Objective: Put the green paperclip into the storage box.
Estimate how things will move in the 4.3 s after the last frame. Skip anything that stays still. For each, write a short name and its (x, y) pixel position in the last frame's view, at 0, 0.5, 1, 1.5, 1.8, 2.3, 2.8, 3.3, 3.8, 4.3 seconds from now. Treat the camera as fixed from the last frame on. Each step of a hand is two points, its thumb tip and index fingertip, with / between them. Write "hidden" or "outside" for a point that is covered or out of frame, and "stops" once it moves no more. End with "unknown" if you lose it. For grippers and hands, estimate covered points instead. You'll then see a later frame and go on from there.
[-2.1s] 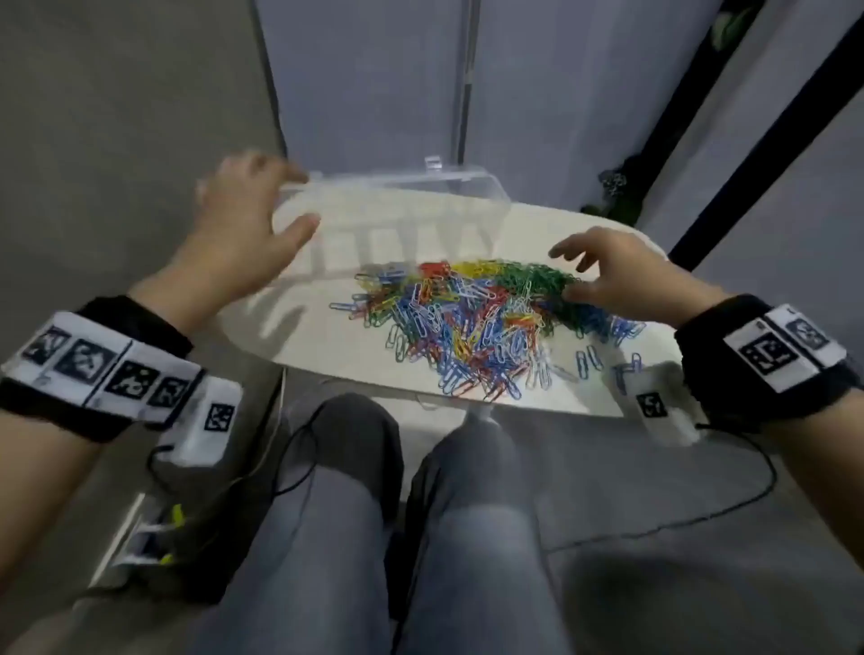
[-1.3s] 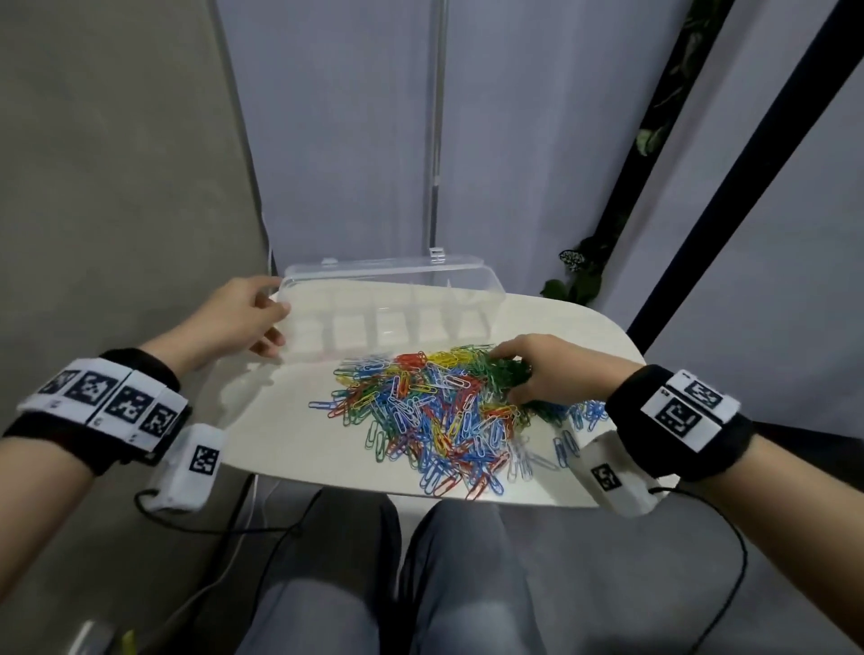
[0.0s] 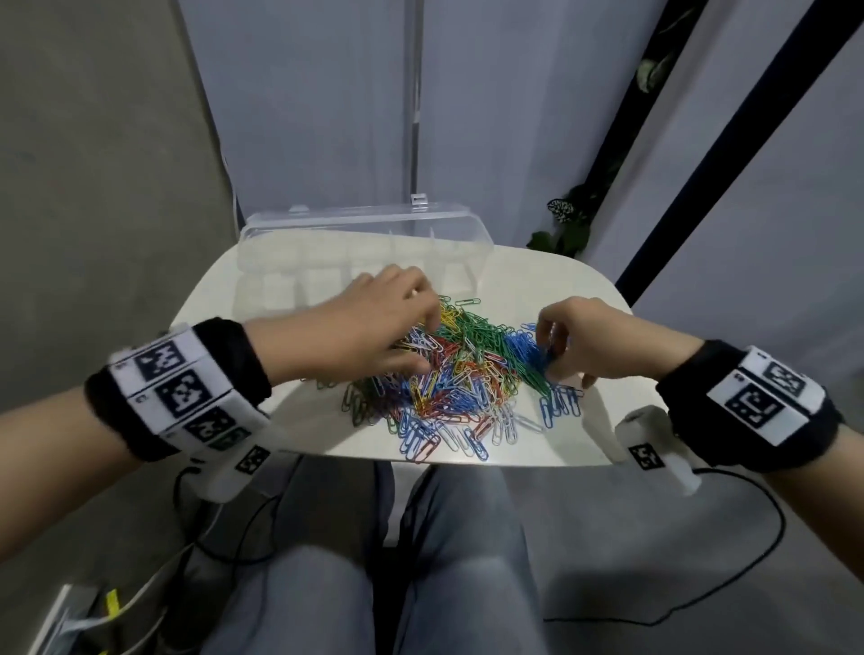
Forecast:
clear plastic storage box: (362, 254) (362, 254) (362, 254) (362, 254) (362, 254) (362, 254) (371, 262) (381, 258) stops
bunch of green paperclips: hidden (467, 326) (471, 311) (475, 300) (487, 253) (460, 233) (464, 275) stops
bunch of green paperclips: hidden hidden hidden hidden hidden hidden hidden (456, 316) (465, 314) (483, 273)
left hand: (434, 370)/(434, 330) (335, 393)/(347, 327) (336, 389)/(347, 330) (335, 392)/(345, 331) (336, 390)/(347, 329) (337, 372)/(348, 319) (260, 242)/(243, 245) (254, 237)/(265, 242) (254, 237)/(269, 231) (254, 237)/(268, 228)
right hand: (548, 377)/(543, 351) (459, 351)/(458, 315) (482, 321)/(476, 306) (484, 307)/(474, 298) (493, 258)/(482, 250) (460, 235)/(461, 223) (468, 239)/(465, 227) (458, 334)/(439, 297) (470, 319)/(463, 305) (489, 277)/(479, 267)

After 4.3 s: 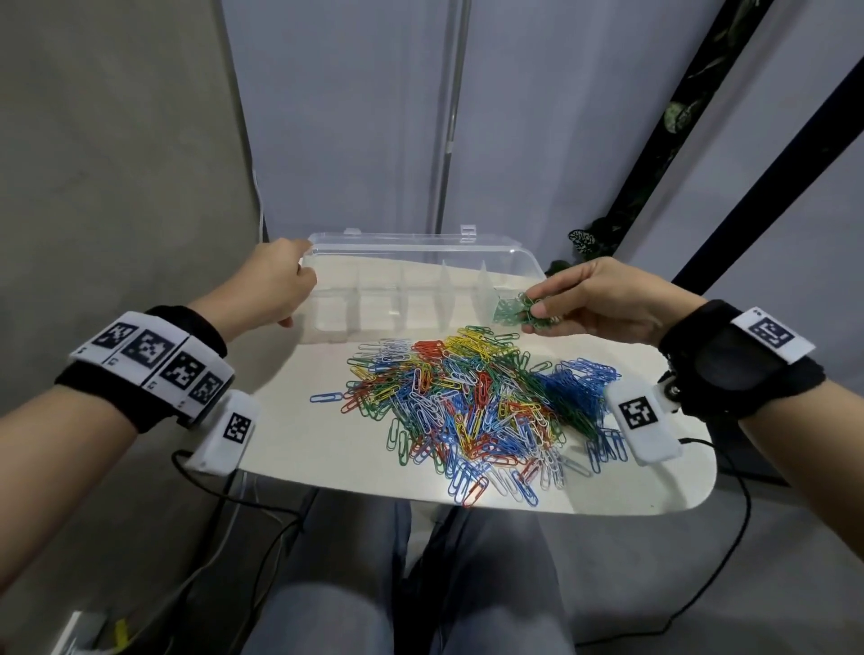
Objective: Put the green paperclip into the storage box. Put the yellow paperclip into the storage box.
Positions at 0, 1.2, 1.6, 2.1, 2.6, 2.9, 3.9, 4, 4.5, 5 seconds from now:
bunch of green paperclips: (531, 312) (511, 309) stops
green paperclip: hidden hidden (519, 381) (522, 336) (523, 250) (508, 297) hidden hidden hidden hidden
yellow paperclip: hidden hidden hidden hidden hidden hidden (454, 341) (454, 342) (464, 335) (484, 355)
right hand: (539, 317)/(526, 306) (544, 389)/(535, 379) (512, 390)/(516, 378) (525, 341)/(528, 340) (526, 257)/(532, 260) (494, 270)/(500, 259) (452, 350)/(467, 349) (454, 357)/(464, 353) (475, 342)/(481, 342) (485, 349)/(481, 346)

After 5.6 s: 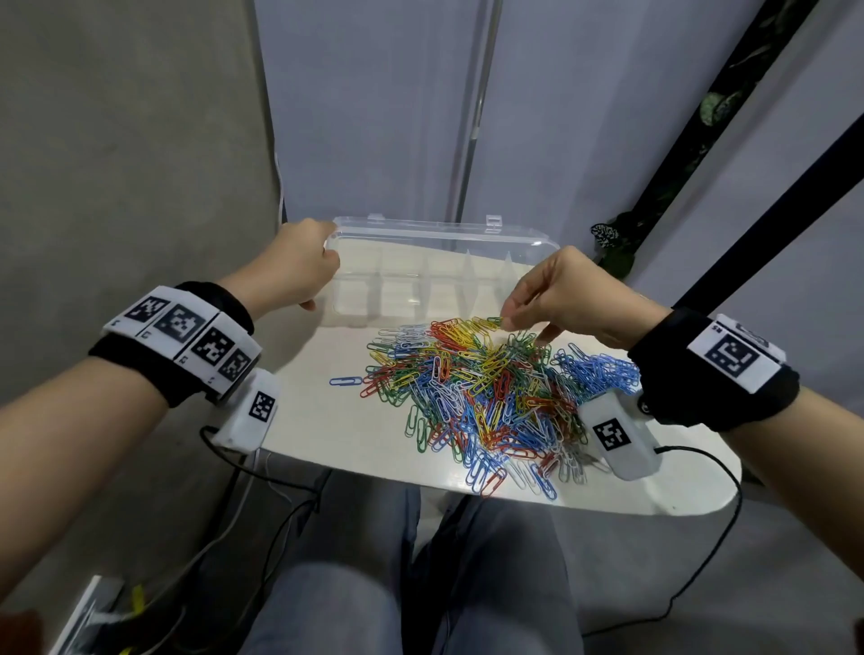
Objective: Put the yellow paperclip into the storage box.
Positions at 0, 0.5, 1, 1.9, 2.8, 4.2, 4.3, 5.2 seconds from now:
yellow paperclip: (495, 323) (491, 368) (509, 340) (484, 290) hidden hidden hidden hidden
bunch of yellow paperclips: hidden hidden hidden (461, 332) (464, 339) (489, 298) stops
bunch of yellow paperclips: hidden hidden hidden hidden hidden (473, 343) (475, 343) (511, 240)
left hand: (323, 248)/(335, 246) (322, 248)/(335, 239) (323, 247)/(336, 228) (322, 247)/(336, 233) (321, 250)/(336, 242) (323, 248)/(335, 228) stops
right hand: (504, 326)/(507, 320) (494, 378)/(487, 362) (503, 342)/(504, 334) (488, 258)/(500, 248) (457, 342)/(469, 338) (476, 361)/(473, 348) (477, 356)/(476, 349) (508, 243)/(515, 250)

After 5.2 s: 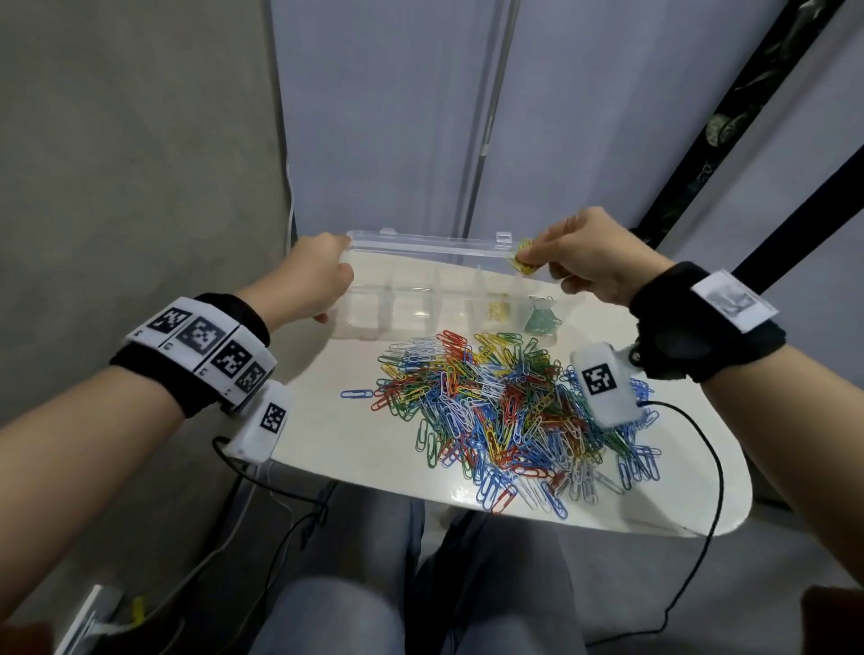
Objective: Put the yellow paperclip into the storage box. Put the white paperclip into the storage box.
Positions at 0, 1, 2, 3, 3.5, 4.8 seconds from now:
bunch of yellow paperclips: (524, 257) (506, 315) stops
yellow paperclip: hidden hidden (511, 347) (522, 347) (504, 310) hidden
left hand: (335, 260)/(348, 243) (352, 252)/(362, 244) (353, 253)/(360, 229) stops
right hand: (520, 260)/(527, 266) (525, 357)/(503, 351) (514, 354)/(514, 357) (520, 338)/(522, 334) (501, 294)/(498, 285) (485, 267)/(487, 270)

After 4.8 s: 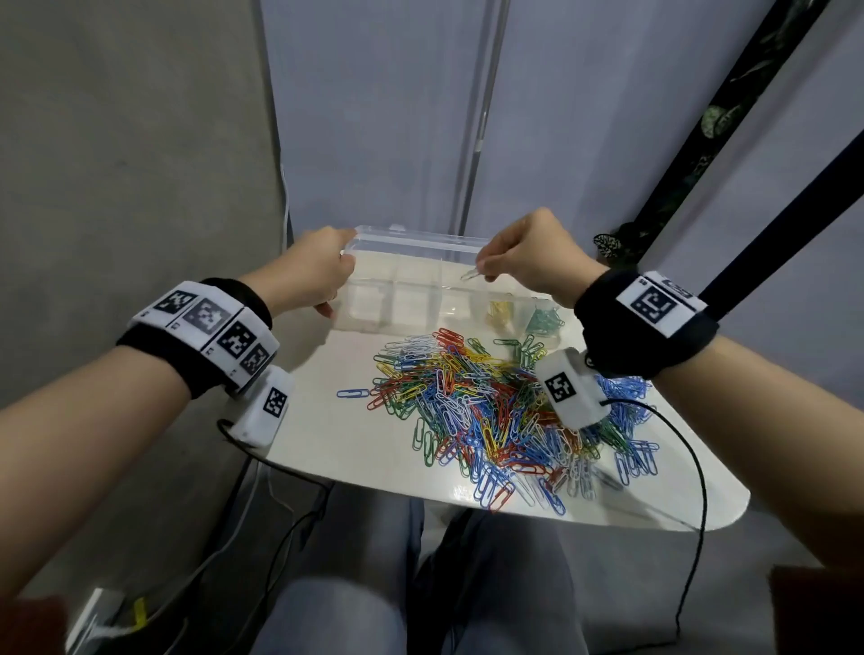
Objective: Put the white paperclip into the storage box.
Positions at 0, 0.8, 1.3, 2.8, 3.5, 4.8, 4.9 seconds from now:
blue paperclip: (471, 274) (451, 309) stops
green paperclip: hidden (514, 387) (529, 329) hidden hidden hidden hidden
right hand: (479, 264)/(481, 267) (523, 397)/(506, 384) (529, 341)/(529, 341) (513, 364)/(512, 360) (458, 263)/(466, 257) (484, 335)/(483, 338) (483, 342)/(480, 335)

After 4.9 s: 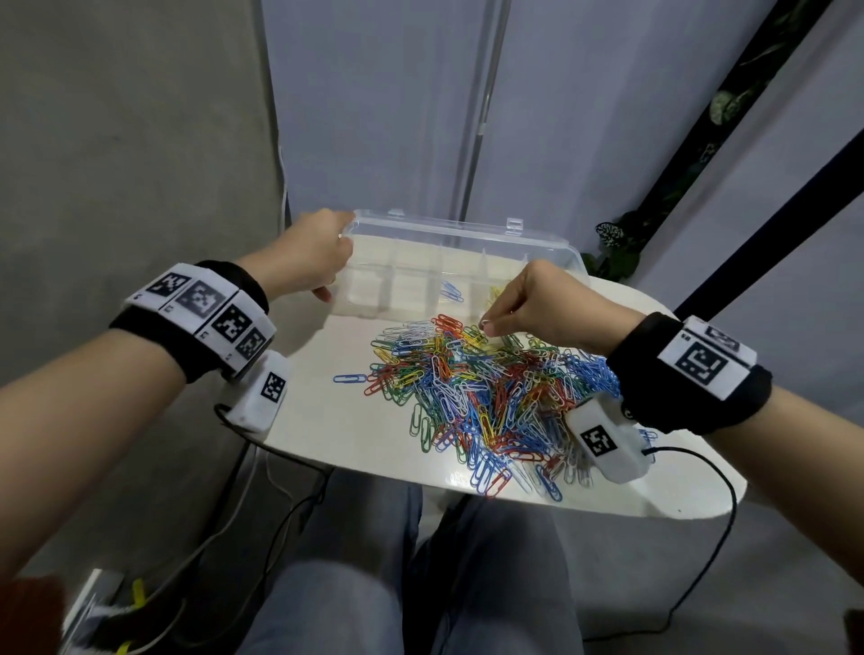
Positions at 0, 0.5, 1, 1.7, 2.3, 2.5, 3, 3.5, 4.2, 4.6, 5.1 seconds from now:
white paperclip: hidden (451, 346) (450, 257) (398, 284) (398, 284) (398, 284) (398, 284) hidden hidden hidden hidden
bunch of white paperclips: hidden hidden hidden (401, 333) (404, 329) (410, 329) (434, 287) (398, 288) stops
blue paperclip: hidden hidden hidden hidden hidden hidden hidden hidden (396, 354) (403, 323) (419, 309)
right hand: (482, 329)/(479, 321) (456, 344)/(454, 340) (440, 246)/(447, 251) (412, 281)/(403, 271) (419, 323)/(420, 329) (426, 324)/(424, 329) (427, 288)/(433, 290) (425, 255)/(431, 252) (397, 347)/(393, 339) (408, 328)/(414, 329) (435, 305)/(435, 310)

